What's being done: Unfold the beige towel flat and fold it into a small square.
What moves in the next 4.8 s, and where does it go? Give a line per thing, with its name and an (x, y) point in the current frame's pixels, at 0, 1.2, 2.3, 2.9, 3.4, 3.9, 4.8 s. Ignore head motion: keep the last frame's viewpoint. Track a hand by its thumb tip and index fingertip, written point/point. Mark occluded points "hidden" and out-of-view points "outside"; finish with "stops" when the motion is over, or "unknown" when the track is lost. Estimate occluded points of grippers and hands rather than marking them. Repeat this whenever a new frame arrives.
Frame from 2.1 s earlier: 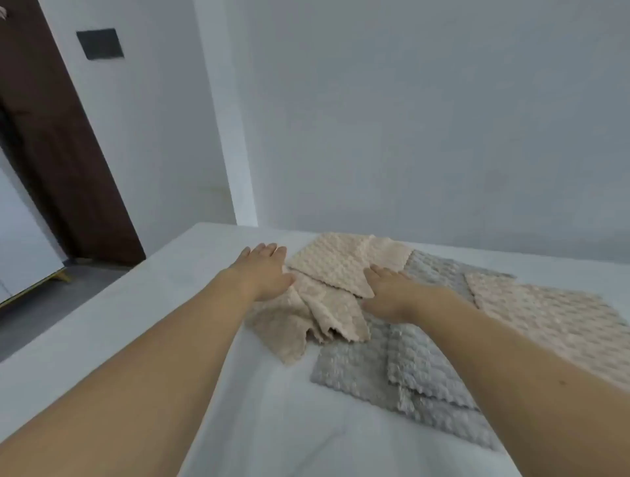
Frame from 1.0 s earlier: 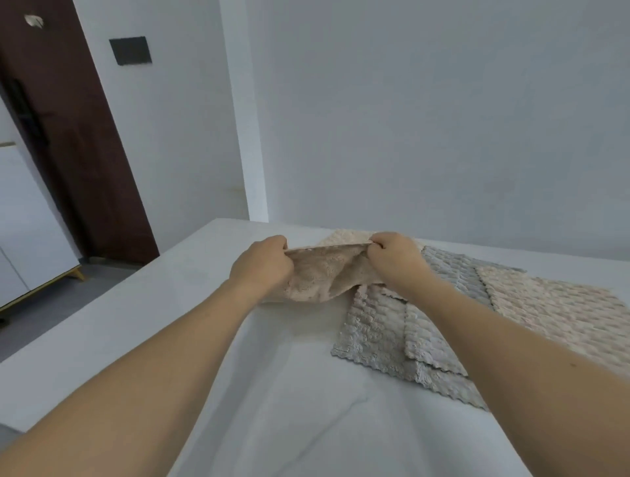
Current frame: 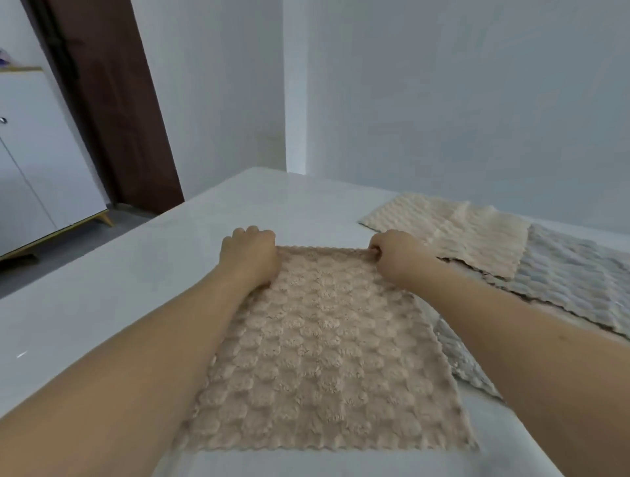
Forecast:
beige textured towel: (325, 329) (328, 298) (322, 297) (321, 297) (320, 300) (314, 302) (320, 298)
left hand: (263, 249)/(267, 250) (274, 238)/(272, 224) (298, 300)/(290, 269) (294, 232)/(287, 211) (305, 247)/(296, 228) (277, 253)/(265, 233) (316, 317)/(299, 281)
right hand: (386, 253)/(373, 256) (367, 230)/(364, 207) (358, 291)/(360, 264) (336, 237)/(338, 217) (325, 249)/(326, 231) (329, 256)/(334, 233) (346, 316)/(349, 283)

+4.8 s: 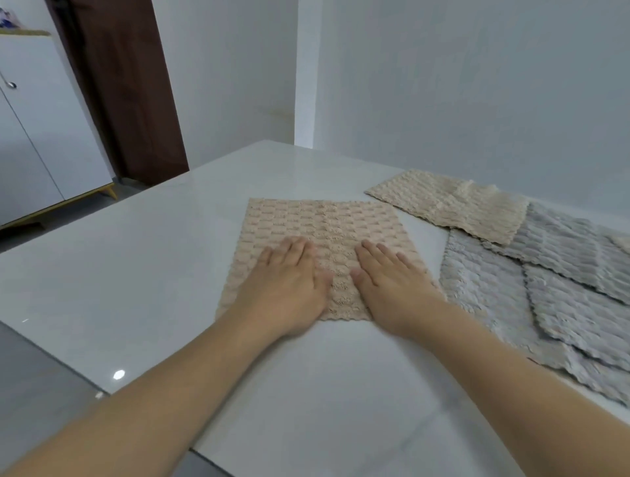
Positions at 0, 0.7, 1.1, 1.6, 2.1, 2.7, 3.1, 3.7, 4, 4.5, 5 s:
beige textured towel: (330, 253) (332, 258) (324, 264) (328, 257) (330, 255) (331, 252) (326, 282) (321, 254) (321, 253) stops
left hand: (326, 266)/(310, 236) (316, 200)/(306, 178) (307, 213)/(300, 195) (320, 230)/(310, 209) (302, 241)/(289, 217) (287, 301)/(301, 285) (261, 299)/(263, 314) (277, 220)/(273, 226) (272, 213)/(267, 220) stops
right hand: (354, 267)/(357, 241) (341, 203)/(344, 186) (341, 214)/(343, 198) (340, 233)/(346, 213) (363, 243)/(371, 215) (374, 328)/(358, 275) (405, 303)/(417, 313) (387, 223)/(387, 229) (385, 220)/(383, 226) (383, 215)/(384, 218) (381, 224)/(374, 221)

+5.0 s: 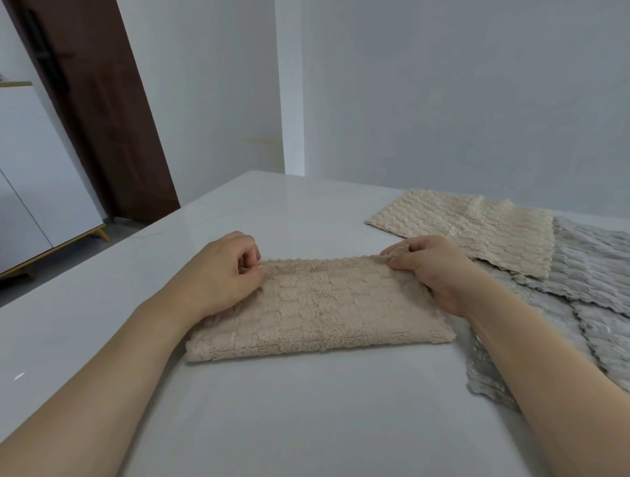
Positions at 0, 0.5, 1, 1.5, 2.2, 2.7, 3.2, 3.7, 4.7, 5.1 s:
beige textured towel: (322, 303) (320, 296) (322, 297) (322, 297) (324, 300) (327, 301) (329, 299) (331, 299) (324, 320) (322, 351)
left hand: (257, 271)/(250, 273) (250, 257)/(254, 264) (248, 248)/(241, 265) (236, 252)/(234, 262) (317, 292)/(309, 259) (259, 271)/(248, 246) (307, 283)/(297, 254) (313, 281)/(301, 253) (274, 363)/(247, 322) (321, 458)/(301, 451)
right hand: (390, 265)/(382, 261) (391, 251)/(391, 258) (403, 252)/(394, 253) (407, 266)/(396, 256) (338, 285)/(343, 259) (387, 267)/(396, 238) (351, 281)/(353, 256) (353, 280)/(352, 256) (351, 309)/(352, 283) (353, 338)/(351, 299)

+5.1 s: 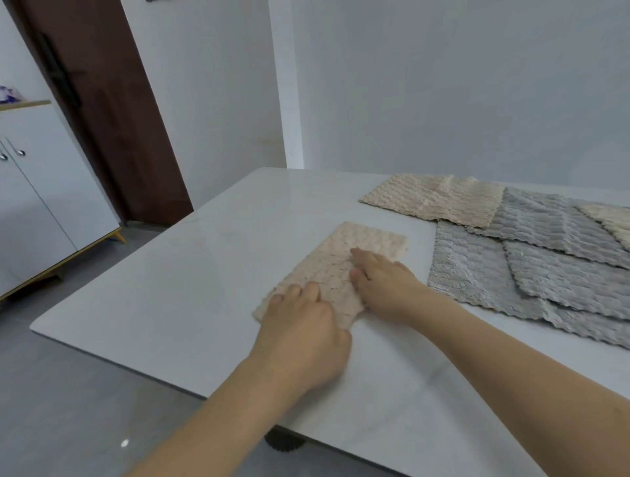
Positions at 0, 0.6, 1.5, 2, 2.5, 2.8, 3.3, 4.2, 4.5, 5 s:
beige textured towel: (333, 272) (347, 278) (342, 267) (339, 271) (343, 264) (347, 258) (347, 251) (345, 250) (340, 250) (342, 237)
left hand: (336, 317)/(325, 323) (286, 311)/(301, 312) (327, 235)/(323, 238) (327, 237)/(320, 242) (328, 228)/(322, 233) (337, 239)/(334, 250) (328, 241)/(321, 253) (338, 246)/(324, 259) (321, 245)/(301, 248) (356, 260)/(349, 257)
right hand: (352, 267)/(350, 247) (319, 345)/(344, 324) (373, 232)/(374, 243) (349, 232)/(360, 241) (341, 233)/(362, 240) (350, 228)/(372, 241) (357, 223)/(378, 234) (357, 220)/(377, 237) (371, 225)/(371, 237) (363, 221)/(369, 226)

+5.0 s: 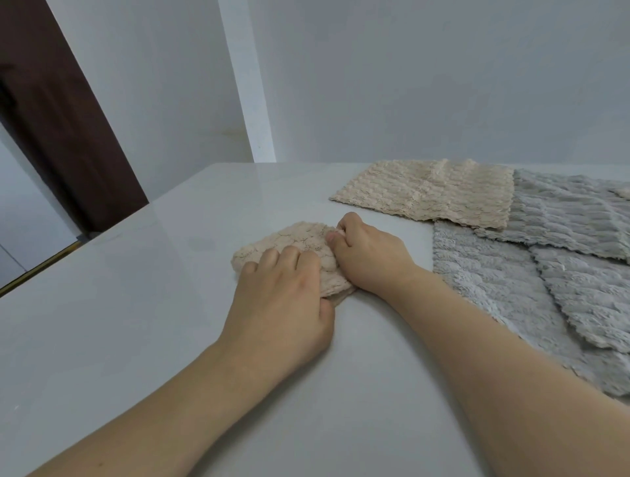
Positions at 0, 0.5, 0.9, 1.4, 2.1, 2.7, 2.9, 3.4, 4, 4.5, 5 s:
beige textured towel: (300, 258) (300, 259) (295, 259) (296, 260) (312, 266) (311, 258) (306, 264) (303, 268) (296, 271) (302, 267) (304, 274)
left hand: (317, 297)/(309, 289) (315, 301)/(303, 289) (299, 307)/(305, 289) (328, 320)/(304, 290) (292, 258)/(286, 231) (321, 257)/(302, 230) (271, 253)/(257, 234) (278, 277)/(263, 247) (275, 282)/(239, 247) (311, 275)/(275, 236) (279, 259)/(261, 259)
right hand: (331, 230)/(341, 235) (331, 230)/(343, 235) (333, 229)/(342, 232) (337, 226)/(348, 232) (370, 232)/(372, 233) (346, 234)/(337, 225) (355, 232)/(340, 217) (342, 237)/(337, 225) (332, 228)/(323, 205) (325, 234)/(316, 212) (322, 240)/(360, 255)

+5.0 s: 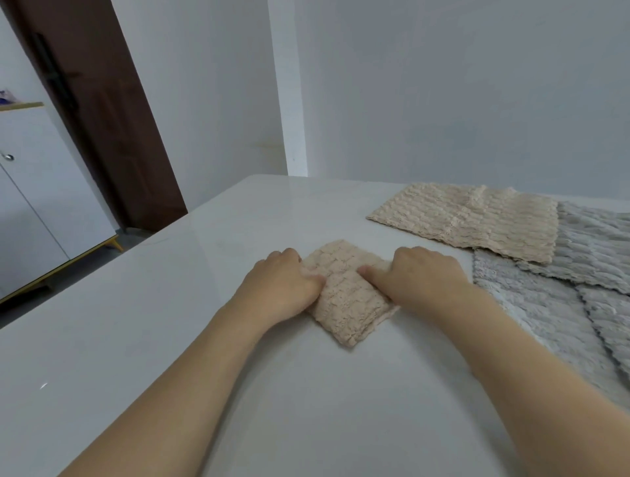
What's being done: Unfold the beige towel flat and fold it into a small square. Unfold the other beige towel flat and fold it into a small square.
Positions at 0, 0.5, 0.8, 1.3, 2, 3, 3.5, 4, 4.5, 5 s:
beige textured towel: (345, 291) (345, 269) (340, 273) (348, 269) (212, 241) (186, 233) stops
beige textured towel: (472, 217) (472, 217) (472, 217) (472, 217) (472, 217) (472, 217) (471, 214) (447, 192) (486, 263) (349, 339)
left hand: (321, 274)/(302, 272) (316, 237)/(310, 245) (298, 223)/(297, 255) (313, 234)/(311, 247) (178, 217)/(187, 225) (147, 220)/(136, 204) (403, 231)/(411, 219) (410, 149)/(407, 162) outside (295, 230)/(282, 247)
right hand: (363, 260)/(399, 277) (372, 228)/(378, 224) (383, 234)/(374, 226) (392, 225)/(396, 212) (260, 217)/(254, 205) (267, 212)/(266, 199) (474, 245)/(467, 235) (535, 172)/(522, 175) outside (439, 226)/(440, 233)

